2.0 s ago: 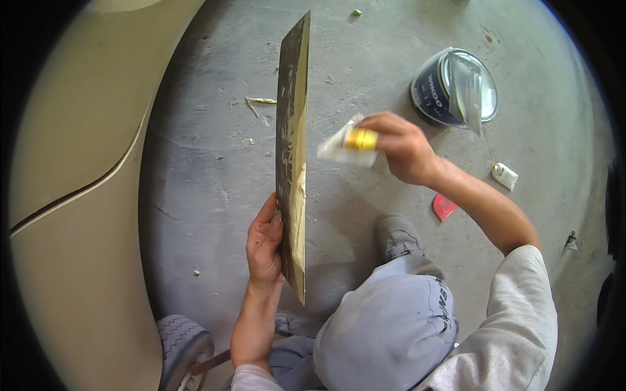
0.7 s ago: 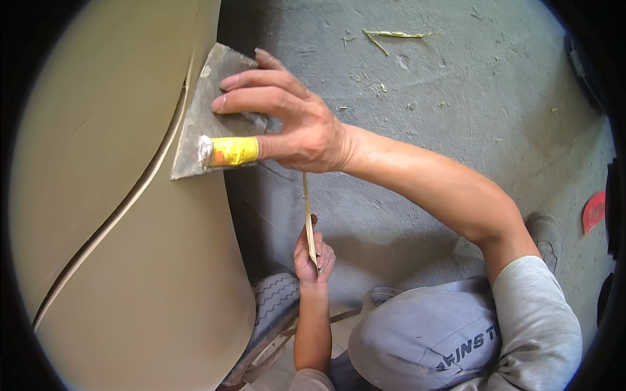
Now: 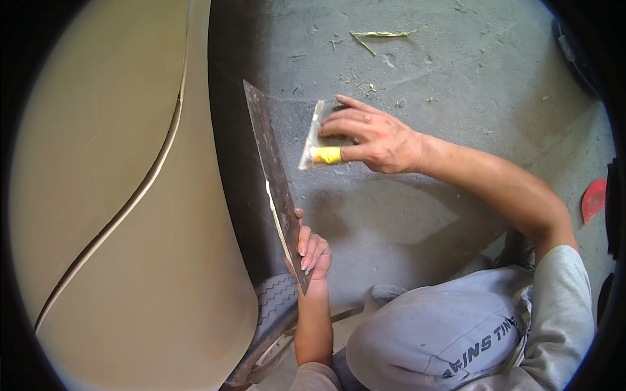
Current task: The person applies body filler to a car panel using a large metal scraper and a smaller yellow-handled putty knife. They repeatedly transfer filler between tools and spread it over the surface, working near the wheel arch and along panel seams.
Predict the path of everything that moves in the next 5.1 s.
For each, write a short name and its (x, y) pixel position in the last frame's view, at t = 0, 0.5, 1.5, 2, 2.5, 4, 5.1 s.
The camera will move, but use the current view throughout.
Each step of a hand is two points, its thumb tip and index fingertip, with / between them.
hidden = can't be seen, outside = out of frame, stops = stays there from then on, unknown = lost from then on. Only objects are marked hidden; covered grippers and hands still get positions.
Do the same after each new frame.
long metal scraper: (276, 186) (299, 217) (278, 178) (294, 186) (298, 192) (320, 165) (313, 199)
small metal putty knife: (317, 135) (213, 132) (312, 61) (227, 48) (230, 93) (221, 9) (273, 123)
left hand: (289, 237)/(302, 205) (297, 231)/(309, 208) (289, 230)/(299, 198) (292, 232)/(304, 211) (299, 231)/(308, 207) (316, 218)/(331, 191) (311, 218)/(325, 189)
right hand: (346, 149)/(314, 157) (260, 161)/(215, 158) (334, 51)/(332, 37) (247, 33)/(249, 12) (248, 75)/(256, 74) (276, 34)/(249, 20) (328, 172)/(293, 159)

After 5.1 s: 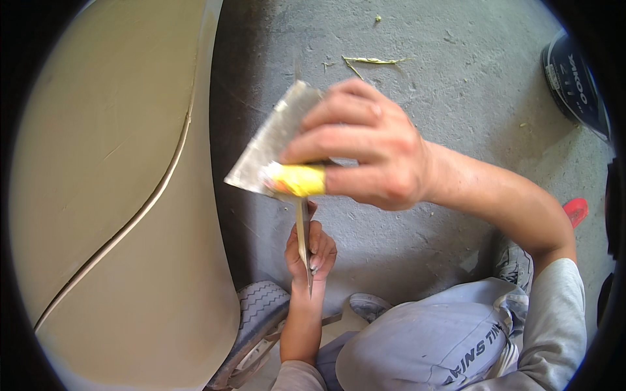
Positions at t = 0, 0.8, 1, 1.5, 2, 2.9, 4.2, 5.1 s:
long metal scraper: (302, 210) (307, 199) (307, 205) (311, 181) (312, 166) (301, 171) (324, 154) (389, 182)
small metal putty knife: (277, 142) (242, 127) (238, 129) (250, 90) (249, 15) (259, 45) (364, 148) (436, 59)
left hand: (299, 229)/(313, 201) (305, 224)/(314, 201) (305, 225)/(314, 202) (308, 224)/(318, 199) (302, 218)/(318, 198) (298, 223)/(310, 199) (322, 217)/(336, 189) (347, 244)/(339, 213)
right hand: (322, 189)/(293, 177) (279, 174)/(252, 159) (271, 172)/(247, 160) (277, 134)/(256, 120) (289, 37)/(262, 26) (278, 26)/(281, 18) (400, 196)/(377, 181) (448, 45)/(440, 39)

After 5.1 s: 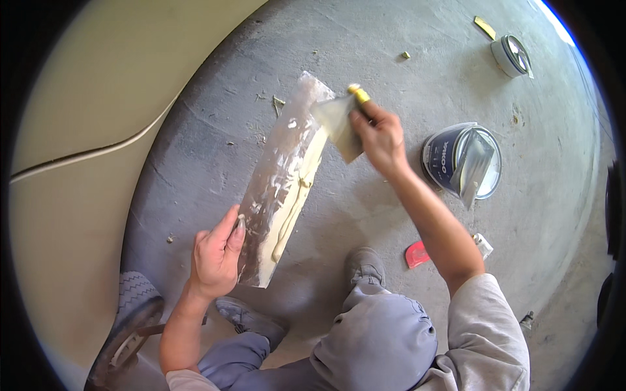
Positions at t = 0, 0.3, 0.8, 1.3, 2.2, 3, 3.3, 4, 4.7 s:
long metal scraper: (286, 181) (290, 163) (306, 181) (274, 159) (284, 149) (305, 105) stops
small metal putty knife: (339, 124) (309, 221) (383, 101) (349, 123) (274, 224) (446, 212) (508, 218) (431, 233) (504, 162)
medium shiny metal scraper: (475, 166) (475, 166) (475, 166) (475, 166) (475, 166) (475, 166) (470, 168) (445, 190) (467, 213)
left hand: (239, 227)/(236, 205) (251, 193)/(246, 175) (250, 217)/(254, 189) (226, 212)/(221, 186) (268, 189)/(285, 181) (383, 161)/(374, 151) (451, 174)/(442, 173) (404, 195)/(415, 182) (428, 206)/(439, 189)
right hand: (351, 118)/(349, 113) (325, 210)/(331, 209) (395, 97)/(386, 79) (362, 113)/(357, 99) (307, 198)/(298, 163) (467, 216)/(475, 184) (522, 230)/(519, 208) (437, 261)/(430, 257) (496, 190)/(488, 163)

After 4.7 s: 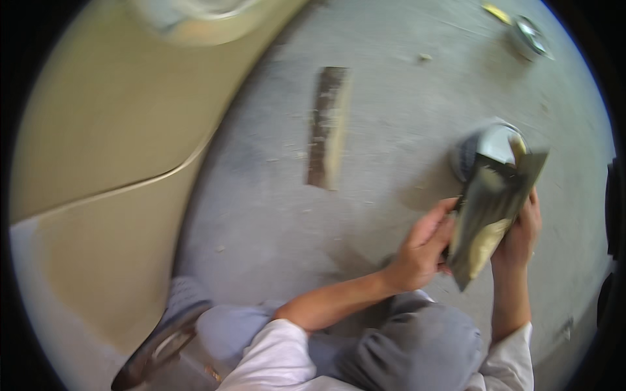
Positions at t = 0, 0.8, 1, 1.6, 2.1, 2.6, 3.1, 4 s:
small metal putty knife: (520, 161) (473, 218) (440, 223) (454, 143) (495, 181) (363, 238) (93, 242) (74, 247)
medium shiny metal scraper: (483, 220) (423, 146) (439, 161) (385, 188) (406, 100) (376, 224) stops
left hand: (444, 216)/(457, 197) (407, 159)/(402, 142) (411, 180)/(411, 164) (336, 202)/(361, 166) (332, 125)/(364, 86) (368, 186)/(380, 185) (362, 203)/(373, 207) (359, 210)/(370, 209)
right hand: (514, 193)/(505, 163) (490, 210)/(491, 181) (452, 265)/(457, 242) (469, 150)/(458, 127) (507, 231)/(506, 208) (365, 291)/(393, 189) (112, 270)/(78, 255) (84, 287)/(70, 262)

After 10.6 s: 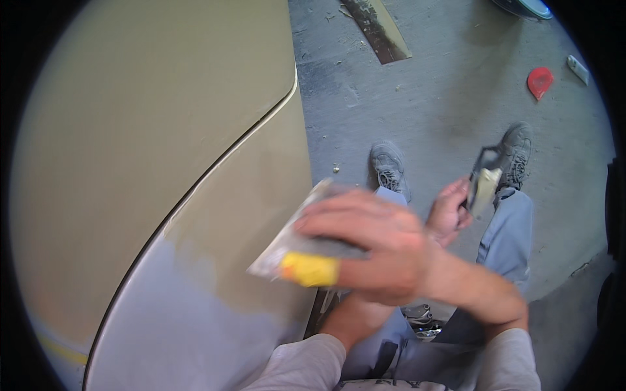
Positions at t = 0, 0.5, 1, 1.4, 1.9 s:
small metal putty knife: (298, 235) (487, 153) (231, 190) (230, 150) (300, 98)
medium shiny metal scraper: (483, 182) (451, 148) (470, 156) (474, 159) (475, 160)
left hand: (464, 183)/(476, 178) (436, 154)/(451, 142) (449, 166)/(462, 157) (455, 166)/(469, 159) (455, 166)/(471, 159)
right hand: (335, 273)/(309, 256) (494, 196)/(481, 172) (299, 234)/(265, 189) (276, 199)/(249, 151) (342, 116)/(323, 95)

